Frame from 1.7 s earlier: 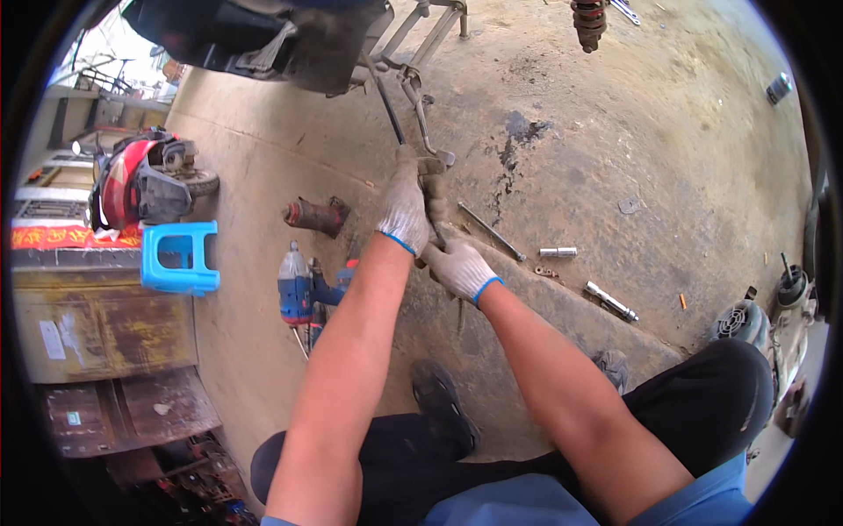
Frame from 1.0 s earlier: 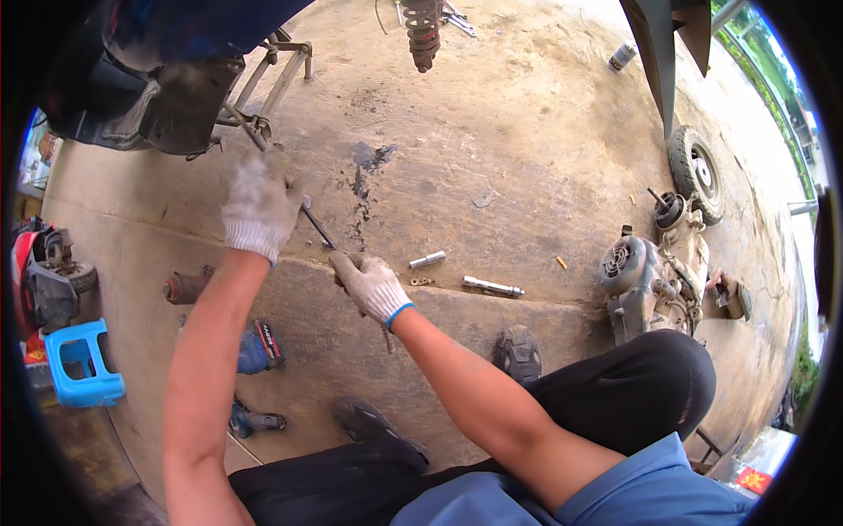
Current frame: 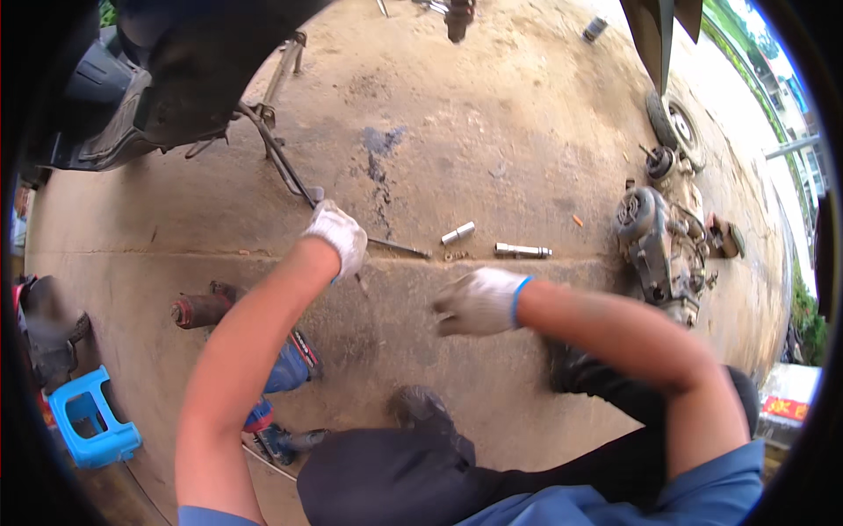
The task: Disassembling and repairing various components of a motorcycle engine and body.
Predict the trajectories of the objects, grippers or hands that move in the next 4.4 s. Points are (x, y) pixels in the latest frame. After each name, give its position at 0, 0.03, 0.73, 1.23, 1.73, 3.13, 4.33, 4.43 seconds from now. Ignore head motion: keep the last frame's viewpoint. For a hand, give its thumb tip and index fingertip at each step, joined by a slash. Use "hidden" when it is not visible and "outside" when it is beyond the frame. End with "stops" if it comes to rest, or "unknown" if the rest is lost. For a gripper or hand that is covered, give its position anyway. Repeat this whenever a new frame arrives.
black brake cable: (292, 174) (293, 177) (329, 133) (337, 124) (348, 118) (357, 118) (367, 102) (367, 102)
long chrome socket extension: (523, 250) (523, 250) (523, 250) (523, 250) (523, 250) (523, 250) (514, 285) (487, 308)
left hand: (352, 253)/(340, 245) (352, 253)/(343, 245) (412, 203)/(414, 197) (437, 193)/(439, 185) (459, 224)/(457, 206) (453, 214)/(463, 200) (478, 286)/(481, 283) (444, 307)/(451, 305)
right hand: (441, 328)/(444, 309) (463, 326)/(466, 306) (604, 346)/(602, 314) (620, 364)/(614, 323) (618, 369)/(612, 328) (588, 372)/(579, 341) (580, 386)/(578, 363) (586, 387)/(582, 363)

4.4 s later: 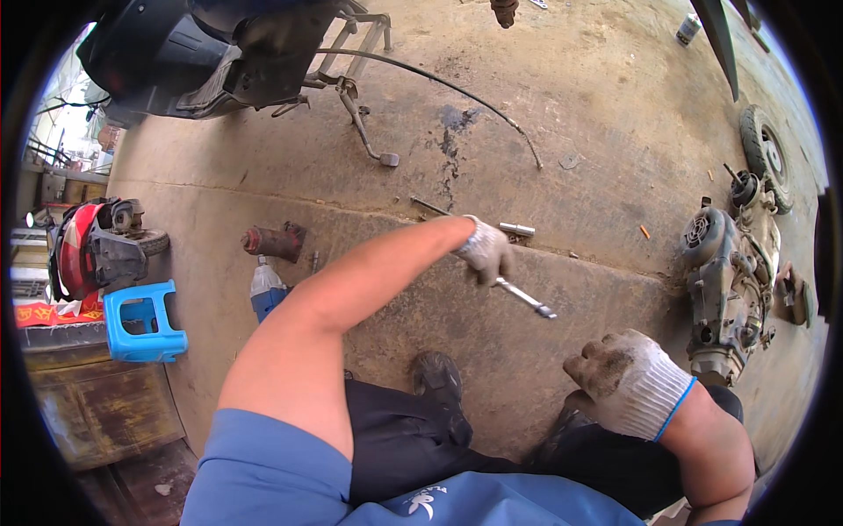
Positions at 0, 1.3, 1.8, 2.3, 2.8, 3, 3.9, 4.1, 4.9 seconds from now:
long chrome socket extension: (524, 296) (363, 287) stops
thin dark extension bar: (432, 208) (450, 225) (421, 249) (394, 271) (370, 290) stops
short chrome socket: (516, 229) (516, 229) (516, 229) (435, 271) (377, 301) stops
left hand: (485, 285)/(495, 285) (426, 219)/(436, 219) (453, 237)/(450, 234) (495, 256)/(495, 250) (376, 279)/(379, 273) (418, 225)/(415, 217) (400, 195)/(396, 191) (398, 197)/(400, 195) (415, 123)/(417, 118)
right hand: (576, 402)/(584, 376) (582, 386)/(588, 358) (581, 402)/(588, 374) (591, 390)/(600, 361) (582, 409)/(590, 375) (586, 404)/(593, 371) (590, 390)/(593, 354) (585, 390)/(588, 353) (584, 396)/(590, 357)

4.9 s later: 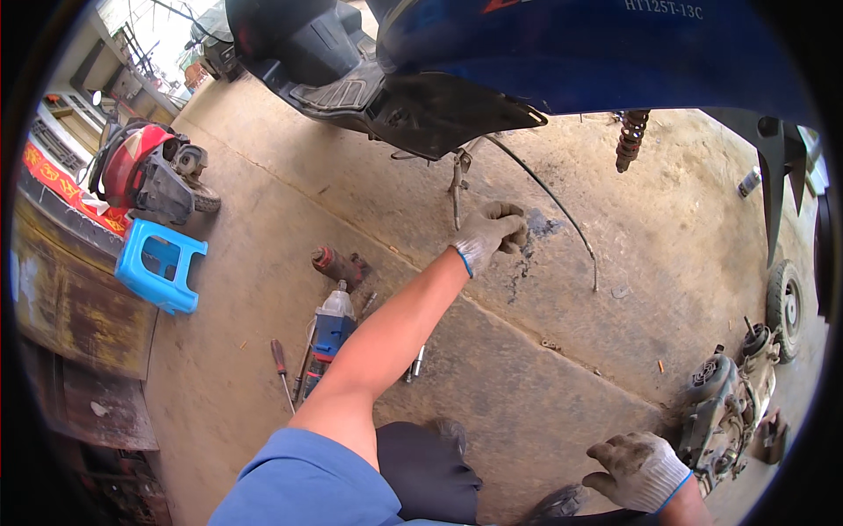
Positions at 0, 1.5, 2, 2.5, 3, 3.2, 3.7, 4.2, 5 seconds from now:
left hand: (519, 223)/(520, 218) (550, 110)/(558, 115) (528, 106)/(540, 114) (540, 108)/(550, 115) (539, 118)/(560, 114) (540, 117)/(559, 115) (516, 116)/(528, 130) (500, 100)/(505, 96) (493, 102)/(502, 96)
right hand: (586, 482)/(597, 454) (563, 388)/(573, 370) (608, 111)/(589, 114) (578, 129)/(579, 116) (578, 116)/(572, 99) (572, 123)/(575, 96) (570, 107)/(558, 100) (548, 112)/(555, 96) (536, 104)/(528, 79)

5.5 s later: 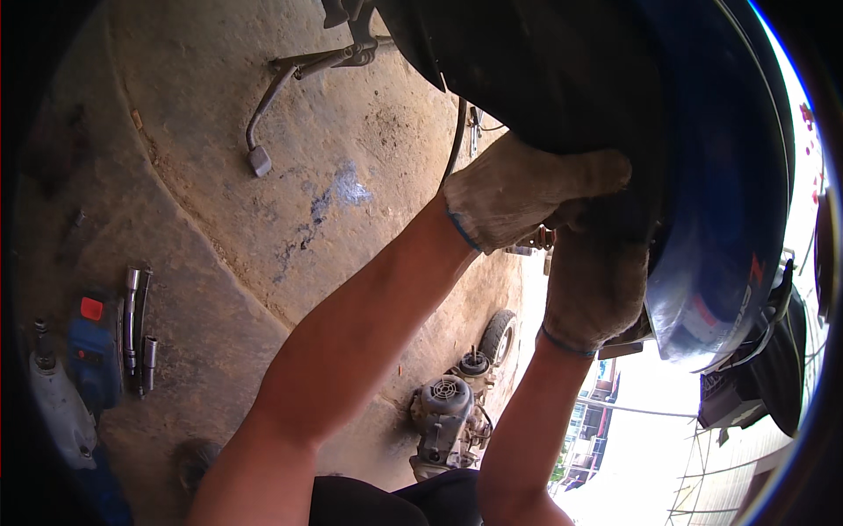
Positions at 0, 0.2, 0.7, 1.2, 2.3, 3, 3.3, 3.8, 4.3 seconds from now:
black plastic scooter side panel: (553, 79) (554, 82) (569, 80) (590, 74) (605, 143) (605, 143) (633, 137) (600, 88) (609, 96)
left hand: (628, 171)/(621, 152) (627, 176)/(615, 153) (611, 181)/(594, 178) (489, 202)/(488, 212) (200, 384)/(205, 367) (519, 363)/(550, 325) (611, 241)/(691, 163) (615, 158)/(693, 115) (614, 165)/(663, 100)
right hand: (645, 262)/(643, 187) (653, 261)/(644, 182) (648, 262)/(641, 181) (635, 237)/(633, 188) (424, 303)/(414, 279) (434, 319)/(417, 285) (451, 301)/(441, 267) (423, 310)/(408, 288) (438, 284)/(430, 268)

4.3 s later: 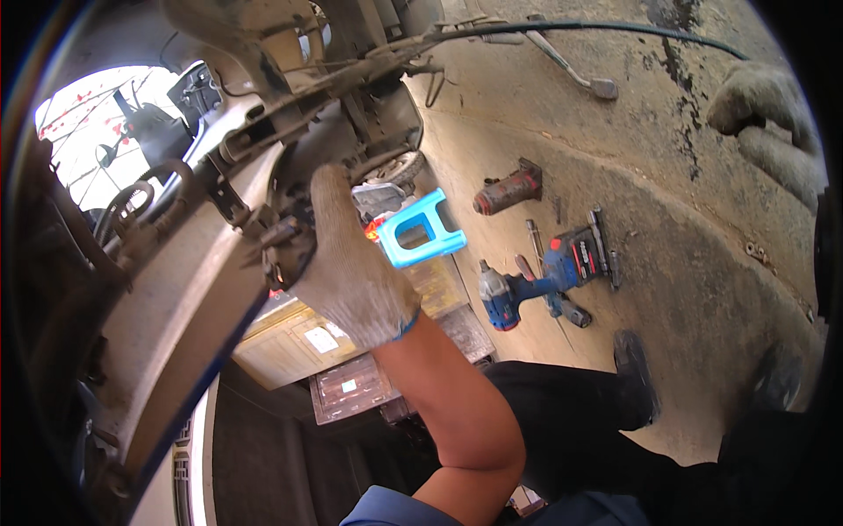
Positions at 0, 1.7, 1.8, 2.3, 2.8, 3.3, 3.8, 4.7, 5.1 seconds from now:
black plastic scooter side panel: (316, 164) (319, 141) (320, 142) (318, 135) (313, 158) (315, 169) (320, 159) (328, 165) (333, 170)
left hand: (305, 173)/(282, 182) (355, 191)/(333, 183) (356, 193)/(334, 186) (351, 196)/(328, 188) (351, 215)/(327, 205) (331, 250)/(307, 240) (276, 304)/(241, 306) (263, 247)/(254, 257) (260, 204)/(248, 218)
right hand: (747, 140)/(719, 108) (289, 272)/(278, 251) (297, 278)/(289, 261) (336, 268)/(321, 254) (341, 289)/(310, 257) (356, 302)/(306, 261) (334, 314)/(297, 257) (621, 227)/(618, 223) (599, 33)/(611, 37)

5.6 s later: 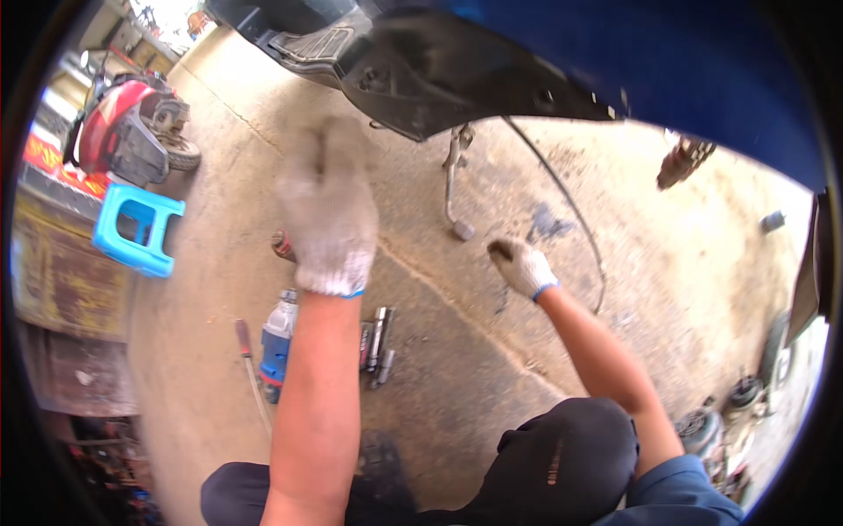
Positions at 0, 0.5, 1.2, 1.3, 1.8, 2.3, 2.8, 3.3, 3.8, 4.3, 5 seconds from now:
black plastic scooter side panel: (461, 79) (439, 72) (438, 71) (447, 64) (456, 68) (469, 70) (476, 68) (449, 62) (434, 65) (459, 68) (454, 63)
left hand: (358, 112)/(367, 119) (495, 102)/(544, 94) (475, 87)/(523, 55) (459, 101)/(508, 54) (464, 86)/(520, 41) (465, 130)/(522, 66) (463, 147)/(516, 72) (450, 89)/(482, 54) (469, 70)/(470, 40) (463, 70)/(502, 44) (418, 85)/(448, 49)
right hand: (496, 254)/(497, 249) (590, 284)/(583, 282) (696, 90)/(666, 144) (693, 79)/(662, 145) (702, 96)/(677, 104) (755, 90)/(708, 94) (753, 110)/(709, 123) (727, 104)/(708, 141) (723, 99)/(713, 142) (734, 111)/(719, 147) (718, 99)/(713, 150)

